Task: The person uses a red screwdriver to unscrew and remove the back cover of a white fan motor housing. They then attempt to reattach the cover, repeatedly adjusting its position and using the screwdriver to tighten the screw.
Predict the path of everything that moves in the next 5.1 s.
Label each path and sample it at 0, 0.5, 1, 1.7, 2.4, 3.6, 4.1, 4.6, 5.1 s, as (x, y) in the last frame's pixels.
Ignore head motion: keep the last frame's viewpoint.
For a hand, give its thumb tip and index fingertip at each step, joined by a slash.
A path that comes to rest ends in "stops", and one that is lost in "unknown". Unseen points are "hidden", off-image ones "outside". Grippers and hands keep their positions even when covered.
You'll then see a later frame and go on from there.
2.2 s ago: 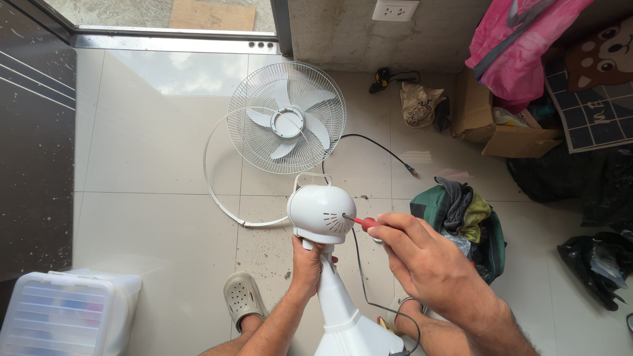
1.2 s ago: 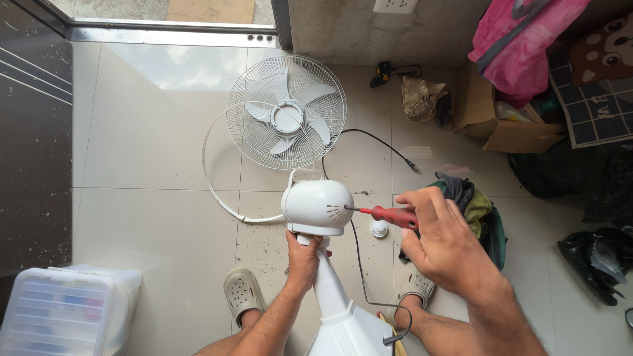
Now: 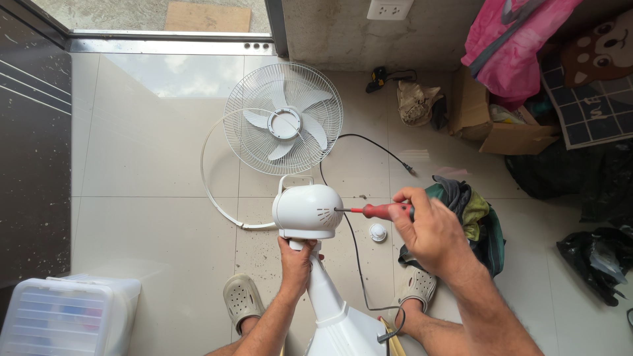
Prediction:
white motor back cover: (311, 210) (310, 208) (304, 204) (299, 202) (300, 201) (305, 205) stops
white fan body with base: (324, 295) (323, 293) (322, 289) (319, 284) (319, 283) (319, 289) (317, 290) (316, 287) (314, 286)
left hand: (313, 237)/(296, 232) (314, 236)/(292, 229) (310, 233)/(290, 230) (306, 231)/(283, 226) stops
right hand: (392, 208)/(397, 194) (399, 203)/(404, 185) (398, 204)/(399, 181) (401, 200)/(403, 182) (407, 200)/(405, 188) (400, 199)/(404, 187) (402, 199)/(405, 188) (400, 201)/(399, 184) (404, 200)/(405, 194)

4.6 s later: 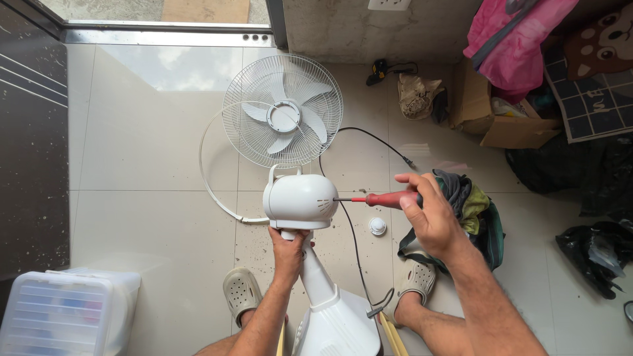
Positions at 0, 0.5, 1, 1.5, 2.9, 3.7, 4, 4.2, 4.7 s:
red screwdriver: (380, 200) (386, 201) (383, 202) (391, 214) (371, 225) (386, 220) (379, 223) (380, 224) (414, 236)
white motor back cover: (304, 200) (304, 200) (304, 201) (319, 204) (334, 210) (344, 205) (335, 206) (337, 205) (364, 196)
white fan body with base: (316, 282) (314, 281) (317, 282) (328, 285) (337, 295) (334, 277) (334, 266) (335, 270) (337, 272)
left hand: (306, 227)/(287, 221) (306, 227)/(284, 219) (307, 228)/(286, 221) (316, 228)/(301, 217) (324, 239)/(321, 220) (304, 225)/(317, 214) (290, 226)/(312, 211) (293, 220)/(312, 210) (279, 213)/(311, 202)
right hand: (402, 196)/(401, 179) (407, 195)/(407, 189) (396, 209)/(407, 184) (392, 209)/(410, 204) (346, 250)/(354, 185) (358, 232)/(370, 184) (345, 236)/(365, 184) (344, 236)/(367, 186) (391, 212)/(394, 176)

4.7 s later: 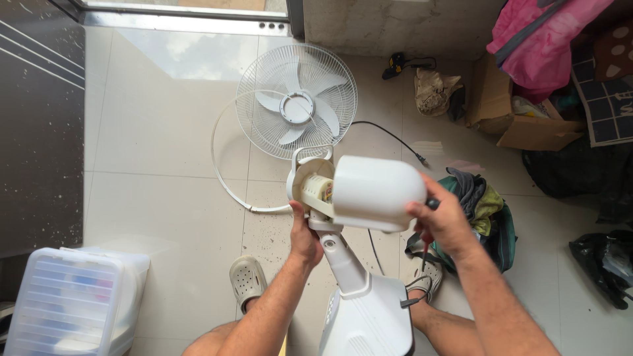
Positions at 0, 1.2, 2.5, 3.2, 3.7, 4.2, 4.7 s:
red screwdriver: (427, 235) (420, 211) (373, 231) (378, 227) (400, 211) (406, 219) (410, 221)
white motor back cover: (378, 192) (383, 201) (343, 199) (318, 182) (315, 182) (315, 197) (323, 204)
white fan body with base: (346, 267) (339, 264) (342, 254) stops
left hand: (290, 204)/(322, 195) (316, 206)/(324, 215) (350, 233)/(306, 174) (292, 182)/(285, 172) (277, 181)/(295, 178) (279, 193)/(295, 199) (294, 201)/(302, 202)
right hand: (406, 210)/(409, 173) (389, 232)/(417, 186) (383, 185)/(365, 187) (382, 200)/(375, 196) (421, 206)/(409, 210) (424, 224)/(405, 228) (383, 213)/(375, 214)

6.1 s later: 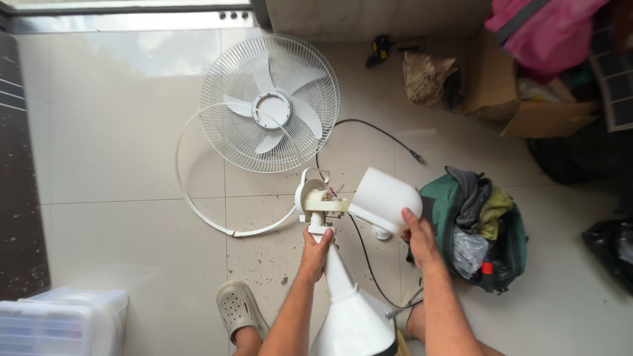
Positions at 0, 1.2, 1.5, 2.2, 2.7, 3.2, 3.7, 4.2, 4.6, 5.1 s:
white motor back cover: (386, 202) (339, 207) (338, 208) (337, 208) (335, 206) (327, 219) (322, 210) (342, 218) (348, 229) (338, 222)
white fan body with base: (337, 275) (343, 305) (340, 309) (341, 308) (338, 305) (334, 321) (333, 319) (341, 320) (342, 331) (347, 329)
left hand: (330, 230)/(318, 226) (325, 236)/(329, 222) (321, 236)/(328, 221) (317, 234)/(327, 220) (316, 230)/(324, 217) (297, 255)/(315, 217) (293, 256)/(323, 223) (308, 261)/(327, 223) (320, 279)/(325, 221) (311, 269)/(324, 229)
right hand: (406, 212)/(398, 213) (335, 244)/(385, 188) (333, 247)/(370, 174) (337, 248)/(373, 176) (336, 249)/(371, 174) (322, 265)/(364, 192) (346, 260)/(362, 189) (402, 234)/(351, 195) (401, 246)/(362, 199) (378, 219)/(361, 189)

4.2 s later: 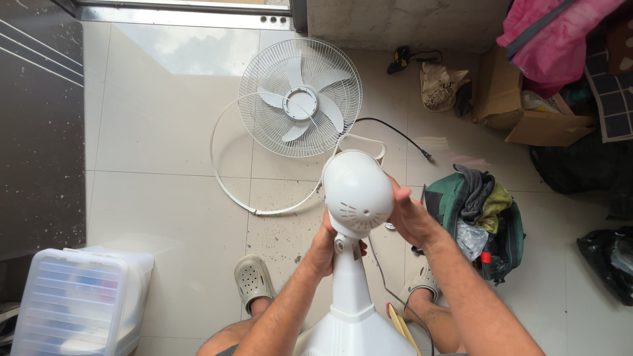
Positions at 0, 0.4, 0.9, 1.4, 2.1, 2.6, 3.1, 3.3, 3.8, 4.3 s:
white motor back cover: (358, 192) (363, 200) (354, 197) (356, 195) (354, 196) (355, 199) (354, 199) (352, 197) (349, 201) (342, 200)
left hand: (326, 224)/(343, 203) (337, 233)/(342, 198) (329, 229)/(340, 207) (330, 231)/(345, 207) (331, 232)/(342, 210) (330, 230)/(343, 208) (329, 228)/(340, 208) (325, 224)/(355, 223) (320, 227)/(353, 231) (317, 223)/(346, 230)
right hand: (410, 196)/(367, 175) (409, 206)/(377, 180) (390, 189)/(376, 172) (345, 240)/(374, 171) (347, 241)/(372, 175) (348, 242)/(372, 177) (367, 239)/(377, 176) (397, 195)/(388, 177) (399, 185)/(394, 184) (378, 202)/(371, 193)

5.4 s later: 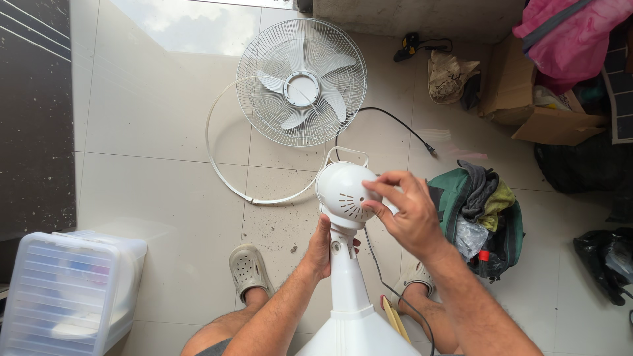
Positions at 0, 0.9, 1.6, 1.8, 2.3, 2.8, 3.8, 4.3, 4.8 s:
red screwdriver: (424, 199) (424, 199) (424, 199) (424, 199) (424, 199) (424, 199) (424, 199) (423, 186) (426, 146)
white motor back cover: (349, 192) (356, 197) (358, 199) (357, 194) (351, 200) (353, 201) (348, 207) (332, 203) (339, 193)
white fan body with base: (348, 282) (351, 290) (349, 290) (344, 285) (345, 288) (347, 290) (348, 292) (334, 275) (346, 280)
left hand: (322, 217)/(349, 221) (322, 220)/(363, 229) (333, 228)/(345, 215) (334, 225)/(341, 204) (314, 202)/(347, 203) (314, 212)/(357, 220) (316, 213)/(354, 225) (300, 207)/(339, 221) (307, 204)/(348, 211)
right hand: (363, 207)/(366, 186) (357, 212)/(378, 171) (370, 212)/(376, 171) (370, 222)/(377, 172) (352, 249)/(373, 176) (350, 242)/(373, 174) (392, 207)/(402, 199) (398, 217)/(408, 205) (436, 185)/(456, 163)

